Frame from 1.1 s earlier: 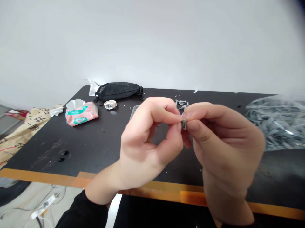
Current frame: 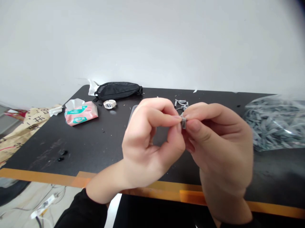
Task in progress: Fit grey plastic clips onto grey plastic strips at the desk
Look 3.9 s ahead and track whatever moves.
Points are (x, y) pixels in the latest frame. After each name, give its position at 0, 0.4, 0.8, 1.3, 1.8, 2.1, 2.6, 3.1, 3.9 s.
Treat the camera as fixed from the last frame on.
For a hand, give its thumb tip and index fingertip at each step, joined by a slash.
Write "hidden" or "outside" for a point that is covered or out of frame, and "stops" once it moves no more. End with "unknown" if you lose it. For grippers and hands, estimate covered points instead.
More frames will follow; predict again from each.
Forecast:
small grey plastic clip: (183, 123) (186, 123) (191, 124) (191, 124) (175, 112) (180, 114) hidden hidden (172, 105)
grey plastic strip: (184, 118) (185, 118) (189, 119) (189, 121) (180, 109) (181, 113) hidden hidden (183, 115)
left hand: (181, 121)/(184, 133) (182, 122)/(182, 131) (186, 125)/(188, 131) (186, 129)/(189, 137) (174, 117)/(177, 119) (174, 121)/(184, 124) (175, 123)/(189, 122) (175, 125)/(186, 124) (168, 114)/(178, 110)
right hand: (183, 122)/(187, 124) (186, 120)/(188, 117) (190, 118)/(189, 120) (189, 119)/(186, 118) (184, 119)/(183, 108) (181, 123)/(176, 115) (184, 117)/(175, 120) (185, 118)/(174, 122) (183, 119)/(183, 118)

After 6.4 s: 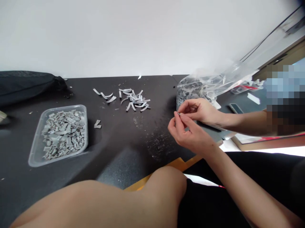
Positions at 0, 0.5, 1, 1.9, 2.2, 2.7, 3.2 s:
left hand: (198, 112)/(190, 105) (181, 116)/(178, 112) (202, 114)/(196, 109) (183, 118)/(180, 118) (179, 119)/(180, 119) (178, 121)/(182, 121) (180, 119)/(179, 120)
right hand: (178, 115)/(177, 115) (186, 119)/(181, 115) (191, 111)/(187, 117) (179, 115)/(180, 118) (188, 117)/(184, 117) (185, 115)/(181, 119) (179, 120)/(174, 117)

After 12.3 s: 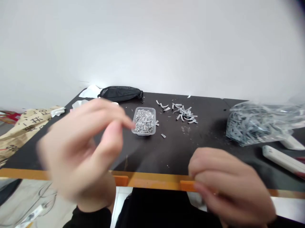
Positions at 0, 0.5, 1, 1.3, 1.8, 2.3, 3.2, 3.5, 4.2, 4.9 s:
small grey plastic clip: hidden hidden hidden hidden hidden (179, 112) (186, 114) (191, 115) (186, 119) (186, 118)
grey plastic strip: hidden hidden hidden hidden (185, 122) (191, 115) (194, 104) (191, 105) (190, 116) (185, 117)
right hand: (190, 187)/(189, 202) (195, 116)/(196, 121) (188, 122)/(190, 119) (188, 120)/(190, 119) (184, 120)/(185, 120) (191, 116)/(187, 118) (189, 118)/(190, 112) (191, 113)/(191, 111) (190, 118)/(192, 114) (187, 115)/(188, 113)

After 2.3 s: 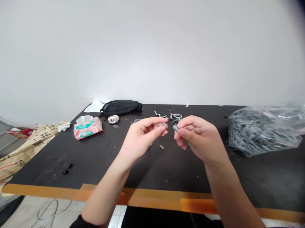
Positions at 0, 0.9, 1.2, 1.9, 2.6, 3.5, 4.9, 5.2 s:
small grey plastic clip: (165, 125) (166, 128) (171, 129) (167, 133) (168, 132) (168, 132) (174, 138) (172, 137)
grey plastic strip: (176, 128) (172, 119) (170, 120) (170, 130) (167, 131) (165, 132) (168, 137) (166, 137)
left hand: (167, 128)/(168, 123) (169, 129)/(167, 132) (171, 133)/(171, 133) (166, 136)/(168, 133) (166, 135)/(167, 132) (167, 134)/(167, 132) (176, 141)/(172, 139) (173, 140)/(171, 138)
right hand: (174, 129)/(174, 130) (171, 132)/(166, 127) (171, 127)/(170, 125) (171, 132)/(171, 129) (169, 129)/(168, 127) (171, 132)/(169, 129) (182, 134)/(176, 139) (175, 136)/(176, 136)

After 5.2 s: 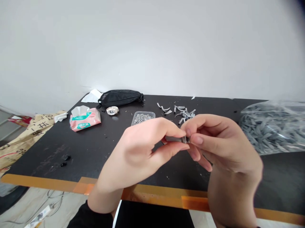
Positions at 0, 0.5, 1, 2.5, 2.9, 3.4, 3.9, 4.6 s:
small grey plastic clip: (184, 140) (186, 139) (182, 131) (192, 146) (185, 141) (187, 137) (189, 129) (172, 117)
grey plastic strip: (175, 139) (177, 139) (175, 132) (186, 146) (184, 143) (174, 131) (185, 119) (176, 129)
left hand: (185, 144)/(184, 142) (185, 143)/(186, 143) (181, 134)/(184, 134) (188, 149)/(189, 147) (180, 143)/(192, 144) (180, 142)/(185, 131) (178, 132)/(180, 126) (171, 117)/(171, 121)
right hand: (189, 140)/(191, 140) (187, 139)/(190, 140) (182, 132)/(184, 129) (194, 146)/(195, 139) (185, 141)/(184, 138) (182, 140)/(186, 134) (183, 134)/(191, 124) (178, 131)/(172, 132)

